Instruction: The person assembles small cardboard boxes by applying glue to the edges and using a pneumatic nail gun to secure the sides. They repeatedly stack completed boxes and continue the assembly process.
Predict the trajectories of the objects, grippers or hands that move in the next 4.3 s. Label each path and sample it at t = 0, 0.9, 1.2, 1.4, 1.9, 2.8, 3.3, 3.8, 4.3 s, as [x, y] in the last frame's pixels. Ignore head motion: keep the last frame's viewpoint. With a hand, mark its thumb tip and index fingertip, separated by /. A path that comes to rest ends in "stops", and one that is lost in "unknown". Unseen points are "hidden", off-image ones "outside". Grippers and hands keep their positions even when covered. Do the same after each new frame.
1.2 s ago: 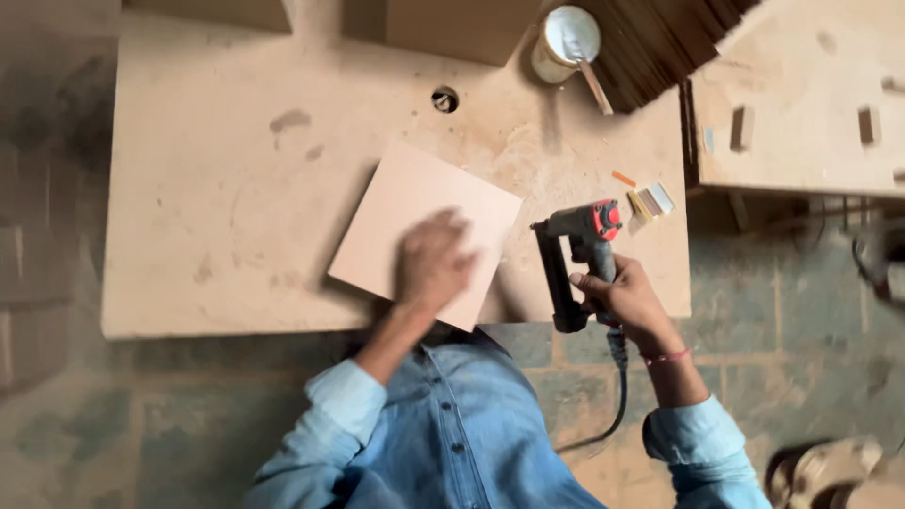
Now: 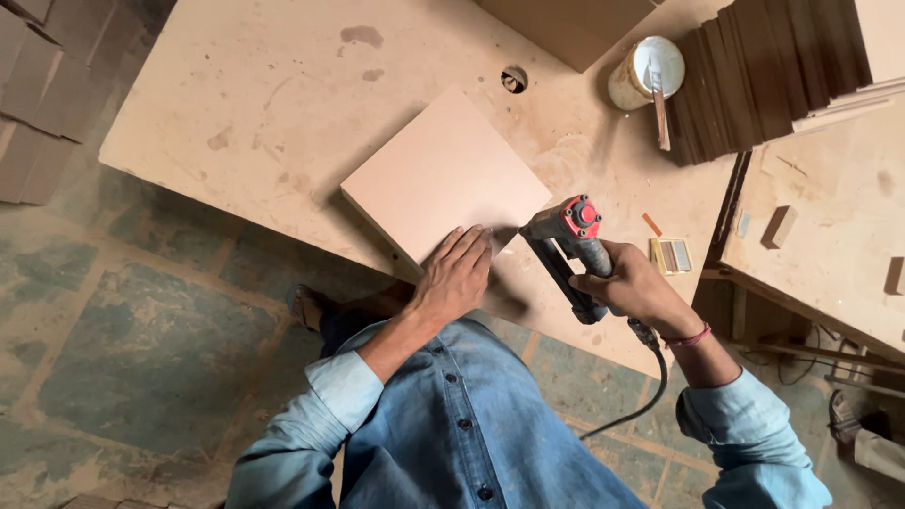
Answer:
square tan box: [445, 187] [448, 191] [450, 191] [451, 195] [464, 207] stops
red and black pneumatic nail gun: [568, 249] [531, 297] [529, 303] [542, 312] [506, 361] [449, 324] [410, 292] [401, 281] [593, 300]
left hand: [484, 266]/[485, 243] [452, 313]/[453, 260] [452, 312]/[454, 261] [403, 255]/[399, 204] [397, 256]/[398, 217] [380, 246]/[388, 221] [364, 232]/[385, 224] [357, 233]/[387, 226] [371, 217]/[389, 189]
right hand: [576, 280]/[571, 264] [541, 333]/[545, 325] [538, 341]/[541, 330] [532, 344]/[539, 339] [482, 377]/[491, 380] [426, 345]/[436, 348] [387, 317]/[399, 322] [378, 308]/[393, 313] [600, 294]/[583, 294]

